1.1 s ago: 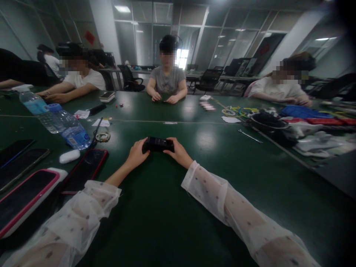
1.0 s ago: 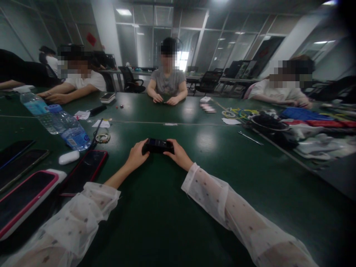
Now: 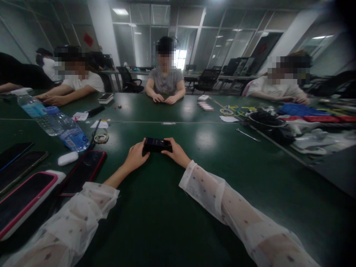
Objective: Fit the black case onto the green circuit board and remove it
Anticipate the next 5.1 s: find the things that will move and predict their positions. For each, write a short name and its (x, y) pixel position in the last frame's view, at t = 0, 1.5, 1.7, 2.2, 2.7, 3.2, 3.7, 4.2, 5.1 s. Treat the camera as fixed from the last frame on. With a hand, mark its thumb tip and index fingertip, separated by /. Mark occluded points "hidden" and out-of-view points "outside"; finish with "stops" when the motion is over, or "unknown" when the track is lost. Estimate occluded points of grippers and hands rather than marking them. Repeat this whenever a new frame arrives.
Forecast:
black plastic case: (157, 146) (160, 140) (165, 135) (178, 138) (179, 139) (179, 139) (178, 138) (163, 137) (159, 143)
right hand: (162, 152)/(164, 141) (165, 147)/(168, 137) (168, 143)/(174, 134) (177, 142)/(184, 136) (176, 144)/(185, 136) (178, 144)/(185, 138) (178, 144)/(184, 138) (168, 144)/(171, 132) (163, 149)/(165, 137)

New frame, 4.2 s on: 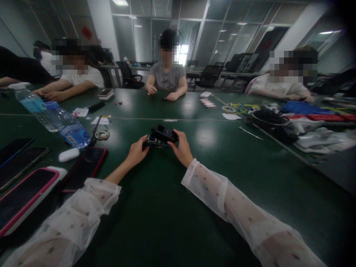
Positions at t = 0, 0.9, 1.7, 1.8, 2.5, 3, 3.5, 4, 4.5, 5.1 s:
black plastic case: (165, 134) (160, 140) (161, 142) (161, 142) (163, 138) (179, 129) (179, 136) stops
right hand: (170, 141)/(173, 129) (165, 146)/(166, 134) (166, 149)/(166, 136) (166, 148)/(167, 136) (167, 145)/(170, 133) (178, 137)/(186, 130) (179, 141)/(187, 132) (179, 140)/(187, 133) stops

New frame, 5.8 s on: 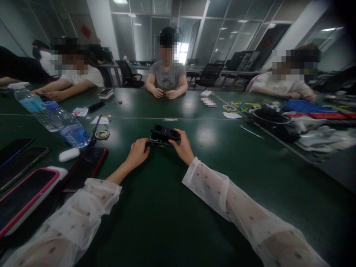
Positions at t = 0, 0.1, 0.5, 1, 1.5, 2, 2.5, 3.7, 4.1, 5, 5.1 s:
black plastic case: (166, 134) (165, 134) (163, 136) (159, 140) (160, 141) (161, 141) (162, 140) (177, 130) (181, 134) stops
left hand: (148, 147)/(150, 141) (148, 147)/(150, 141) (148, 147)/(149, 141) (147, 147)/(147, 132) (144, 146)/(149, 137) (144, 147)/(147, 136) (143, 146)/(147, 139) stops
right hand: (170, 140)/(173, 129) (170, 140)/(173, 129) (169, 141)/(171, 130) (167, 143)/(169, 132) (166, 145)/(166, 135) (166, 148)/(168, 134) (166, 147)/(169, 137) (177, 137)/(184, 130) (180, 139)/(188, 133) stops

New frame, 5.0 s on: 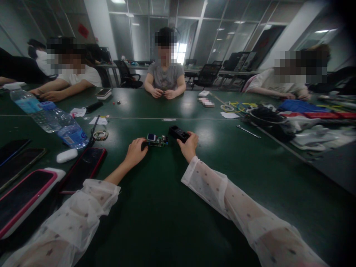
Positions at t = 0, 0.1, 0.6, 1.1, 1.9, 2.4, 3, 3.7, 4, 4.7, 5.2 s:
black plastic case: (179, 134) (179, 134) (180, 135) (169, 130) (159, 138) (159, 140) stops
left hand: (146, 146)/(147, 141) (146, 146)/(147, 141) (146, 146)/(147, 141) (146, 146)/(147, 140) (144, 146)/(146, 131) (144, 146)/(147, 134) (143, 147)/(148, 138) (144, 147)/(148, 137) (144, 147)/(148, 137) (143, 147)/(148, 138) (143, 147)/(147, 140)
right hand: (179, 140)/(187, 133) (179, 140)/(187, 133) (180, 140)/(187, 134) (174, 137)/(180, 128) (166, 144)/(166, 131) (164, 147)/(165, 135) stops

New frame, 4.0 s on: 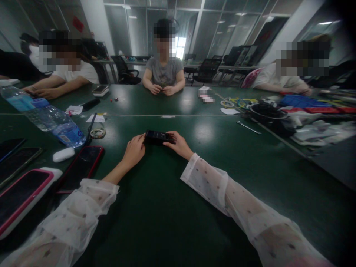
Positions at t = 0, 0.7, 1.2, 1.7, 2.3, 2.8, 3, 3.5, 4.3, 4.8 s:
black plastic case: (159, 138) (159, 138) (159, 138) (160, 136) (175, 125) (180, 131) (180, 131) (180, 131) (164, 130) (160, 136)
left hand: (143, 144)/(147, 134) (142, 144)/(146, 135) (142, 144)/(145, 137) (142, 143)/(145, 132) (142, 144)/(146, 130) (143, 144)/(145, 133) (143, 144)/(145, 133) (143, 144)/(145, 133) (143, 144)/(143, 128) (143, 144)/(146, 129)
right hand: (164, 144)/(166, 134) (164, 145)/(166, 135) (164, 145)/(166, 134) (164, 143)/(167, 132) (176, 133)/(184, 126) (180, 135)/(189, 128) (180, 135)/(190, 128) (180, 137)/(190, 130) (168, 137)/(173, 127) (164, 142)/(167, 131)

